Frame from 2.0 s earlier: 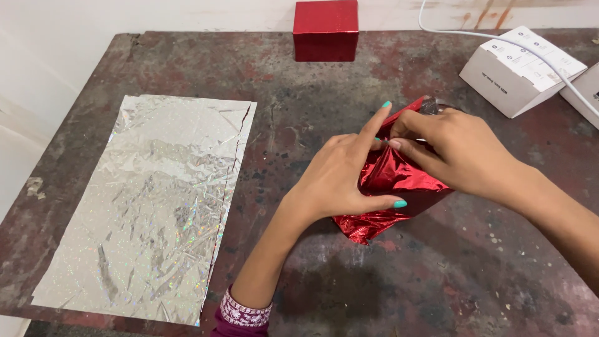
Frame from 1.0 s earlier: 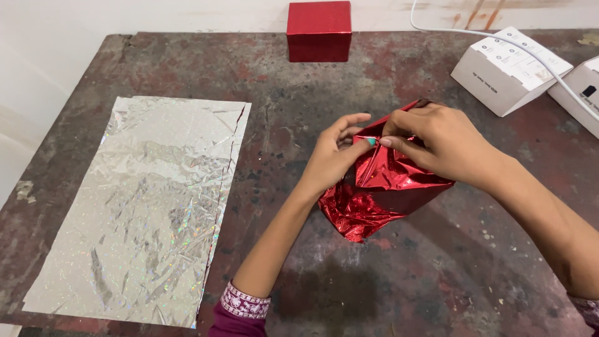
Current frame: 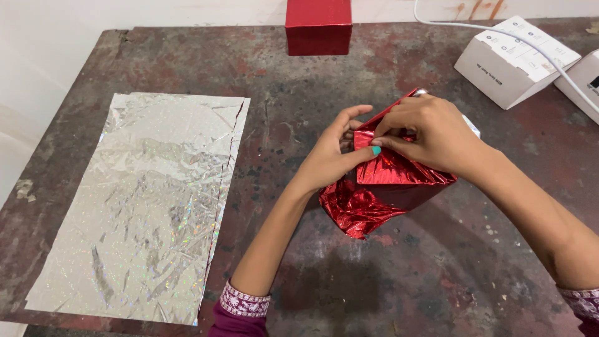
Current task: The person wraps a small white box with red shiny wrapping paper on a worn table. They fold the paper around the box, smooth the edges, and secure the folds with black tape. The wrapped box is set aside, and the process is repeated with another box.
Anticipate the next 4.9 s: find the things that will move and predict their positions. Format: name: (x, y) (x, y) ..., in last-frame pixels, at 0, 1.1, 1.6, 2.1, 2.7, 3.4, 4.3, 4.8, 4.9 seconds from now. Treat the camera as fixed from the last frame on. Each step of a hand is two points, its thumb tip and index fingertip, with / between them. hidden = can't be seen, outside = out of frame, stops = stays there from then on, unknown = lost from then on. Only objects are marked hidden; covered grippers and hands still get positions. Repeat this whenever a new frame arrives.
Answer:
box in red shiny wrapping paper: (390, 168) (393, 166) (403, 170) (407, 166) (406, 164) stops
left hand: (376, 151)/(371, 107) (374, 149)/(376, 105) (398, 166)/(391, 153) (409, 184)/(394, 142) (427, 203)/(412, 139) (427, 202)/(408, 137) (421, 199)/(408, 139) stops
right hand: (380, 144)/(382, 134) (403, 146)/(376, 114) (406, 118)/(379, 98) (432, 117)/(422, 94) (464, 133)/(472, 103) (464, 118)/(467, 71) (452, 135)/(494, 83) (454, 124)/(465, 124) (456, 121)/(465, 122)

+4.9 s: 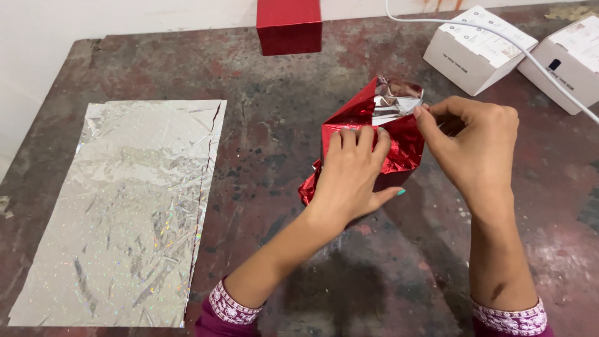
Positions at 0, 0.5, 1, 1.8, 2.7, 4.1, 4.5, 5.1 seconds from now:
left hand: (396, 190)/(375, 131) (379, 191)/(374, 115) (385, 194)/(369, 143) (363, 167)/(356, 118) (360, 170)/(347, 120) (361, 170)/(341, 111) (329, 124)/(322, 98) (338, 130)/(329, 99)
right hand: (420, 108)/(429, 109) (392, 170)/(380, 156) (398, 140)/(392, 123) (382, 149)/(361, 132) (385, 137)/(371, 123) (355, 131)/(358, 121) (355, 131)/(360, 119) (352, 137)/(352, 128)

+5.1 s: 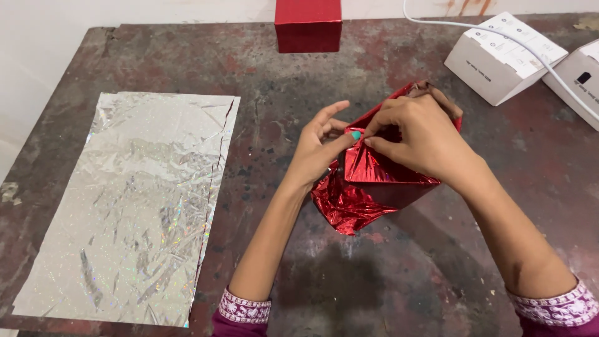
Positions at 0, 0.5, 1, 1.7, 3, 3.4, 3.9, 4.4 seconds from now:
box in red shiny wrapping paper: (382, 167) (386, 167) (383, 167) (400, 169) (391, 153) (395, 149) (395, 153) (390, 152)
left hand: (356, 135)/(348, 102) (369, 149)/(354, 108) (366, 150)/(355, 108) (377, 172)/(387, 152) (419, 196)/(408, 145) (419, 190)/(407, 143) (413, 197)/(411, 142) (392, 180)/(414, 137)
right hand: (371, 144)/(372, 134) (375, 140)/(373, 120) (389, 155)/(376, 138) (401, 144)/(381, 119) (444, 122)/(450, 124) (443, 116)/(452, 101) (452, 140)/(469, 99) (435, 138)/(437, 109)

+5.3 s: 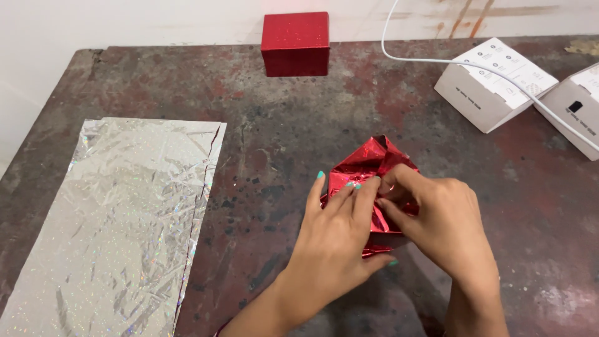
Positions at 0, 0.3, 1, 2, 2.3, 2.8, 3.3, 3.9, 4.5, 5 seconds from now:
box in red shiny wrapping paper: (373, 195) (368, 195) (368, 199) (372, 201) (362, 177) (361, 173) (362, 174) (360, 179) (360, 183) (362, 183)
left hand: (387, 260)/(373, 177) (386, 270)/(375, 185) (380, 262)/(372, 203) (353, 235)/(365, 193) (352, 204)/(359, 160) (369, 217)/(360, 162) (379, 216)/(359, 162) (390, 207)/(363, 154) (379, 207)/(364, 161) (380, 206)/(367, 168)
right hand: (384, 201)/(391, 188) (390, 213)/(398, 204) (393, 230)/(393, 215) (380, 134)/(388, 133) (382, 110)/(388, 105) (371, 129)/(366, 118) (365, 116)/(370, 112) (367, 125)/(368, 116) (363, 157)/(369, 147) (366, 160)/(371, 153)

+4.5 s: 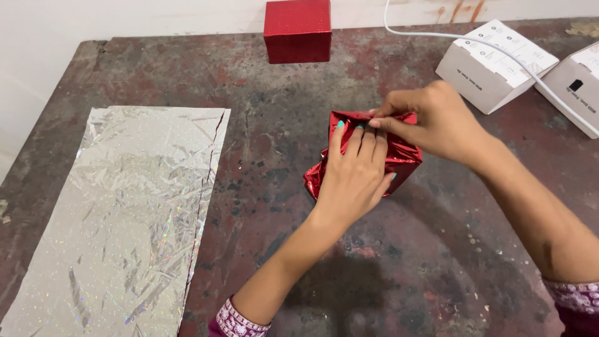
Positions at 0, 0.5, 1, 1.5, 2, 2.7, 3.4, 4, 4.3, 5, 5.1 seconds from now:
box in red shiny wrapping paper: (373, 152) (375, 151) (375, 145) (374, 157) (372, 156) (371, 153) (387, 148) (393, 145) (392, 145) (378, 146) (375, 148)
piece of black tape: hidden hidden hidden hidden hidden hidden hidden hidden hidden (437, 161) (418, 152)
left hand: (391, 175)/(377, 130) (392, 175)/(380, 136) (383, 175)/(378, 138) (382, 177)/(371, 124) (379, 174)/(371, 133) (365, 171)/(383, 142) (386, 165)/(391, 140) (390, 167)/(394, 141) (390, 167)/(395, 141) (379, 169)/(386, 141) (379, 169)/(386, 141)
right hand: (377, 124)/(383, 116) (380, 127)/(385, 121) (385, 127)/(392, 123) (381, 154)/(379, 136) (389, 179)/(384, 141) (399, 173)/(401, 142) outside outside outside (450, 163)/(454, 158) (431, 162)/(432, 150)

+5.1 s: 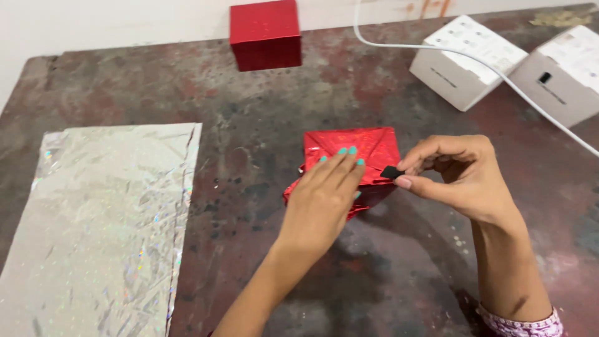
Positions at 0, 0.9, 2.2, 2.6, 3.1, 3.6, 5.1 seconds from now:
piece of black tape: (391, 172) (376, 153) (360, 172) (364, 176) (368, 175) (373, 175) (368, 176)
left hand: (354, 191)/(359, 161) (352, 188)/(358, 164) (359, 197)/(351, 140) (357, 199)/(359, 162) (357, 198)/(358, 170) (358, 196)/(362, 166) (357, 199)/(359, 171)
right hand: (405, 182)/(406, 170) (389, 161)/(389, 138) (387, 185)/(367, 171) (385, 186)/(366, 170) (396, 188)/(368, 173) (402, 179)/(380, 165) (398, 185)/(376, 172)

